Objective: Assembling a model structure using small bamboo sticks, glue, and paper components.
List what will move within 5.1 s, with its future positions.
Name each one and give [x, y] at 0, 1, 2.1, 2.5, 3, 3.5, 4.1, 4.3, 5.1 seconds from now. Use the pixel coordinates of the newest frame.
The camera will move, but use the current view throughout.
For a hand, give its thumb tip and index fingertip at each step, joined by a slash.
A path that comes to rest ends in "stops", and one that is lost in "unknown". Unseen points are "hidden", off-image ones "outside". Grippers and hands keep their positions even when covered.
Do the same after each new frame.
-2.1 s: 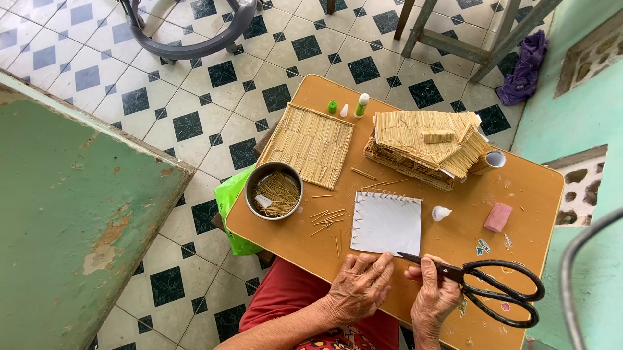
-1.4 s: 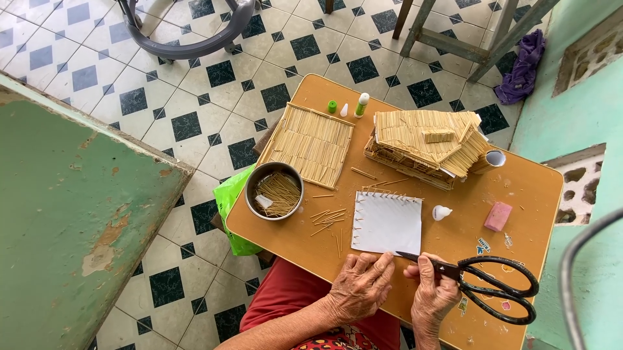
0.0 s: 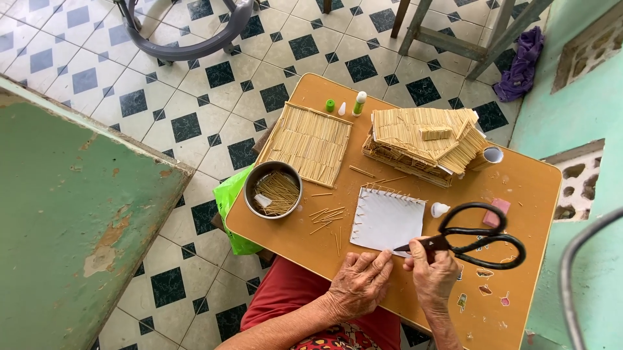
large black scissors: [456, 242] [475, 283] [472, 273] [448, 259] [439, 254] stops
left hand: [389, 280]/[391, 259] [387, 279]/[390, 260] [365, 272]/[368, 256] stops
right hand: [414, 240]/[413, 242] [430, 259]/[433, 256] [422, 255]/[420, 251] [400, 248]/[401, 244] [395, 246]/[396, 242] stops

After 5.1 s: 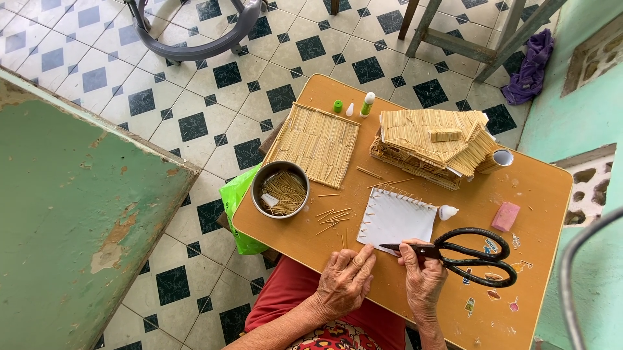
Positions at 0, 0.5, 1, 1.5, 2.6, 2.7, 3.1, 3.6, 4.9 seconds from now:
large black scissors: [449, 255] [408, 278] [404, 273] [427, 239] [396, 284] [413, 265] [410, 274] [435, 255] [479, 283]
right hand: [405, 246]/[404, 244] [379, 262]/[382, 253] [386, 256]/[383, 257] [388, 248]/[392, 235] [379, 265]/[376, 259] [392, 249]/[384, 250] [381, 263]/[381, 255] [393, 253]/[393, 248] [430, 264]/[429, 260]

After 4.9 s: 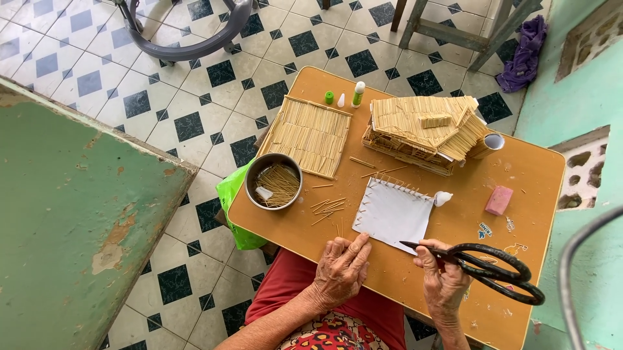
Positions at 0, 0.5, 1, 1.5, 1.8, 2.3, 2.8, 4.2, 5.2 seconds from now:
large black scissors: [471, 264] [478, 265] [469, 260] [472, 258] [470, 256] [467, 250] [465, 245] [480, 258] [485, 277]
left hand: [365, 260]/[369, 243] [384, 286]/[393, 271] [394, 282]/[396, 263] [393, 282]/[396, 263] [393, 281]/[397, 262] [400, 280]/[400, 258] [402, 277]/[400, 257] [400, 279]/[401, 257] [393, 255]/[402, 232]
right hand: [422, 248]/[421, 244] [428, 251]/[428, 249] [421, 249]/[421, 246] [424, 247]/[422, 246] [423, 245]/[421, 246] [422, 244]/[422, 243] [421, 241]/[421, 240] [432, 246]/[432, 242] [436, 256]/[436, 252]

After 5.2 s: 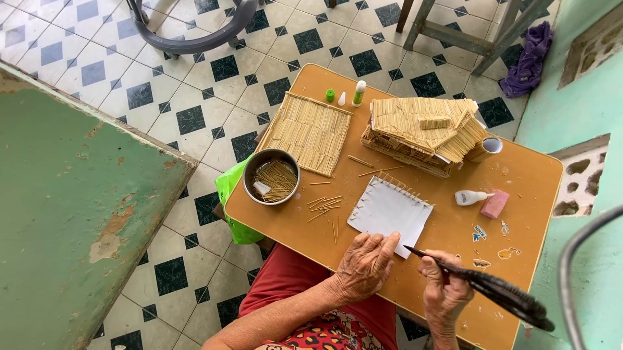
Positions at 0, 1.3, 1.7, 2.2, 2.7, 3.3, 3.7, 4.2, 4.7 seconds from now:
left hand: [387, 256]/[396, 234] [388, 274]/[391, 267] stops

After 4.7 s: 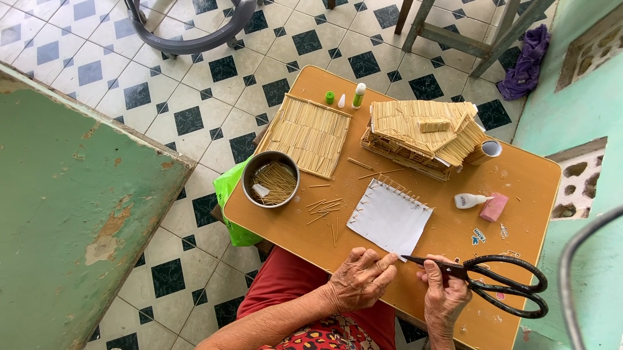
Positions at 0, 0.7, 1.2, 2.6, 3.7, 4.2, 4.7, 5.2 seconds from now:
large black scissors: [475, 276] [453, 274] [474, 251] [463, 272] [450, 245] [458, 255] [464, 267] [448, 251]
right hand: [430, 261]/[430, 257] [410, 261]/[419, 254] [427, 247]/[426, 248] [417, 256]/[417, 253] [406, 250]/[405, 246] [413, 248]/[415, 246] [416, 258]/[416, 252] [402, 243]/[401, 238]

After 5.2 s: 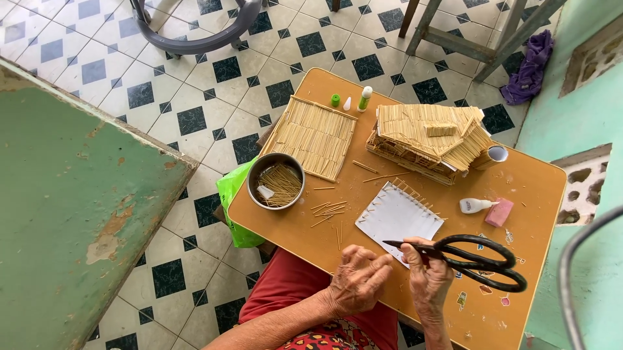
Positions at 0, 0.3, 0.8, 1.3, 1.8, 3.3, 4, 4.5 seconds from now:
large black scissors: [455, 256] [437, 249] [428, 239] [428, 238] [429, 237] [410, 216] [434, 234] [422, 233]
left hand: [383, 273]/[386, 267] [362, 251]/[366, 240] [365, 253]/[365, 246] [363, 254]/[364, 246] [362, 252]/[365, 245] [358, 255]/[365, 245] [361, 252]/[363, 247] [363, 252]/[363, 245]
right hand: [407, 248]/[407, 242] [393, 238]/[394, 235] [384, 234]/[386, 229] [383, 235]/[386, 230] [385, 235]/[387, 230] [380, 225]/[381, 224] [389, 231]/[390, 226] [379, 231]/[379, 226]

